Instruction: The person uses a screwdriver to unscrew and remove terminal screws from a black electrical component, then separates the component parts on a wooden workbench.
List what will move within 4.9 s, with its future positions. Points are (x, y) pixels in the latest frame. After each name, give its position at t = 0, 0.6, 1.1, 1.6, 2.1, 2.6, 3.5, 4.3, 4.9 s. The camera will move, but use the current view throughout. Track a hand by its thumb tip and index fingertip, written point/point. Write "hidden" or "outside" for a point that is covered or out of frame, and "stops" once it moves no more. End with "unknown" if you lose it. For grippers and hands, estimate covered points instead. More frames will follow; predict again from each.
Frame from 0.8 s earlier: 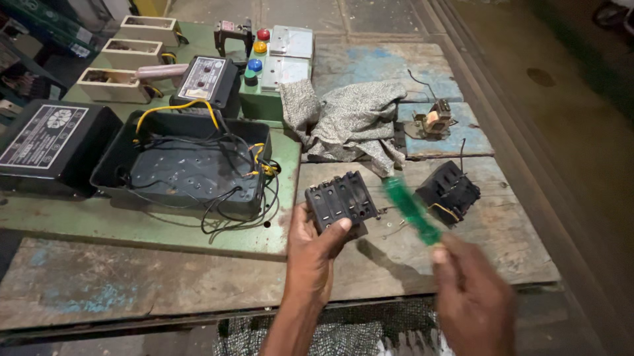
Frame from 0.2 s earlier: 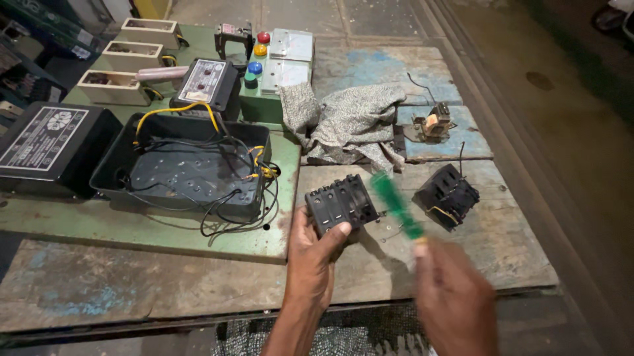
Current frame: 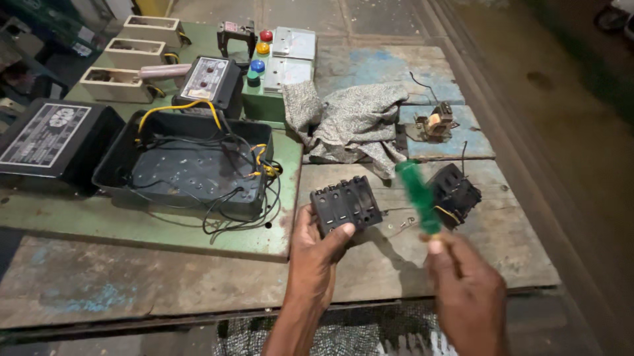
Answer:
black contactor block: (346, 206) (355, 214) (357, 214) (355, 215) (358, 220) (354, 221) (352, 222) (360, 221) (368, 218)
green-handled screwdriver: (425, 213) (397, 185) (402, 190) (412, 191) (409, 193) (415, 198) (401, 201) (405, 197) (409, 189)
left hand: (350, 228)/(332, 202) (355, 235)/(341, 203) (357, 236)/(343, 202) (352, 236)/(345, 201) (355, 237)/(348, 200) (368, 241)/(348, 201) (373, 239)/(342, 209) (352, 235)/(344, 213) (350, 232)/(350, 208)
right hand: (430, 253)/(430, 244) (385, 219)/(391, 212) (387, 224)/(391, 217) (396, 216)/(397, 227) (380, 238)/(396, 220) (383, 246)/(399, 226) (381, 240)/(389, 225) (383, 237)/(398, 227) (378, 230)/(402, 218)

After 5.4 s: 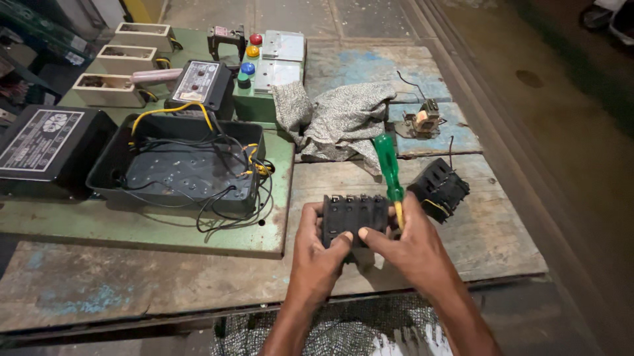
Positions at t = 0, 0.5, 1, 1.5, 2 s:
black contactor block: (355, 220) (357, 217) (362, 218) (355, 216) (334, 230)
green-handled screwdriver: (393, 187) (396, 190) (399, 190) (397, 200) (419, 186)
left hand: (349, 233)/(339, 212) (342, 230)/(341, 208) (343, 221)/(350, 205) (332, 221)/(335, 191) (309, 216)/(333, 200)
right hand: (363, 232)/(389, 217) (365, 231)/(390, 217) (370, 229)/(391, 216) (361, 236)/(397, 222) (413, 206)/(387, 222)

